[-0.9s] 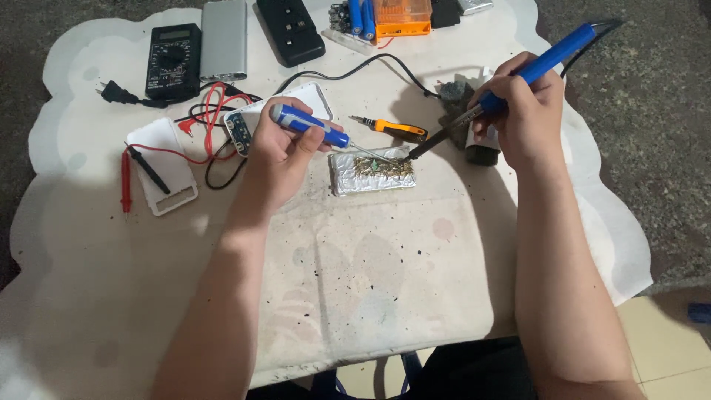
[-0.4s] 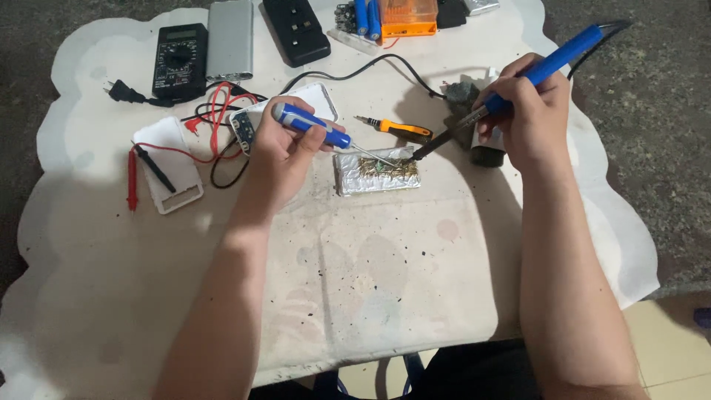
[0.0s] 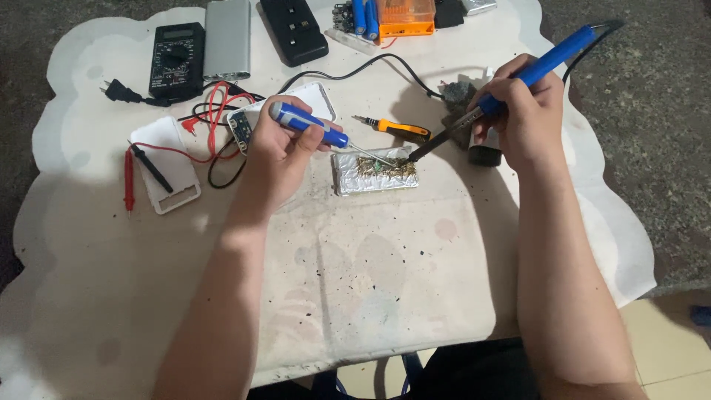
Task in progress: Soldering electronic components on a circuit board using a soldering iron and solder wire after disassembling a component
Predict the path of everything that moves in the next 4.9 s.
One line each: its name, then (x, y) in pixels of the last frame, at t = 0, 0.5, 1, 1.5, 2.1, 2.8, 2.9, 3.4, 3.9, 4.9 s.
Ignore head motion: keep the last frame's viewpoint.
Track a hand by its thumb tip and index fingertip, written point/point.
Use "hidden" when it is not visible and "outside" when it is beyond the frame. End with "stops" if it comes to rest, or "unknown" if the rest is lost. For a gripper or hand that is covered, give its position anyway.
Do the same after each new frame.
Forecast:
blue and grey screwdriver: (328, 134) (328, 135) (328, 136) (325, 136) (327, 137) (319, 135) (314, 134) (317, 137) (317, 138) (295, 133)
blue soldering iron: (500, 98) (500, 99) (500, 100) (497, 100) (496, 100) (492, 102) (490, 102) (487, 104) (483, 105) (471, 108)
left hand: (316, 128)/(308, 115) (317, 129)/(309, 115) (316, 128)/(306, 113) (314, 128)/(306, 115) (316, 129)/(308, 117) (306, 127)/(298, 114) (299, 123)/(291, 112) (305, 128)/(294, 113) (305, 127)/(296, 115) (281, 119)/(270, 110)
right hand: (493, 90)/(497, 97) (492, 89)/(495, 97) (491, 89)/(498, 93) (489, 90)/(491, 96) (487, 89)/(493, 99) (484, 92)/(489, 97) (483, 93)/(486, 97) (480, 95)/(484, 96) (475, 96)/(477, 98) (465, 97)/(465, 98)

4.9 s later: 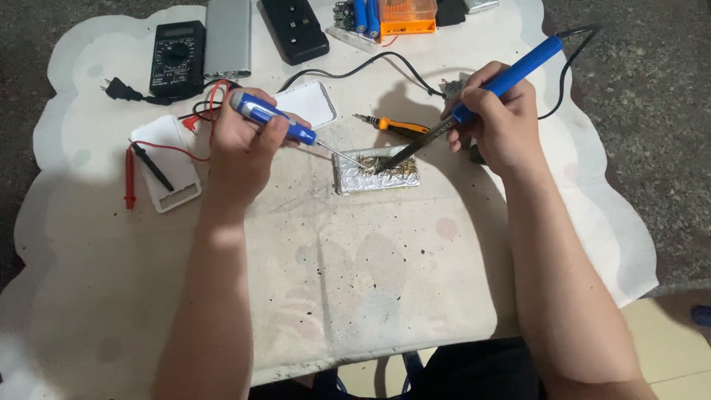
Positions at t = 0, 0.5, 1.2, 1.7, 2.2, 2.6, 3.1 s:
blue soldering iron: (472, 107) (473, 107) (470, 107) (469, 107) (464, 108) (457, 111) (457, 112)
right hand: (466, 96)/(467, 97) (465, 98)/(468, 96) (462, 98)/(464, 98) (462, 97)/(465, 97) (458, 97)/(460, 98) (451, 98)/(452, 100) (451, 98)/(453, 99)

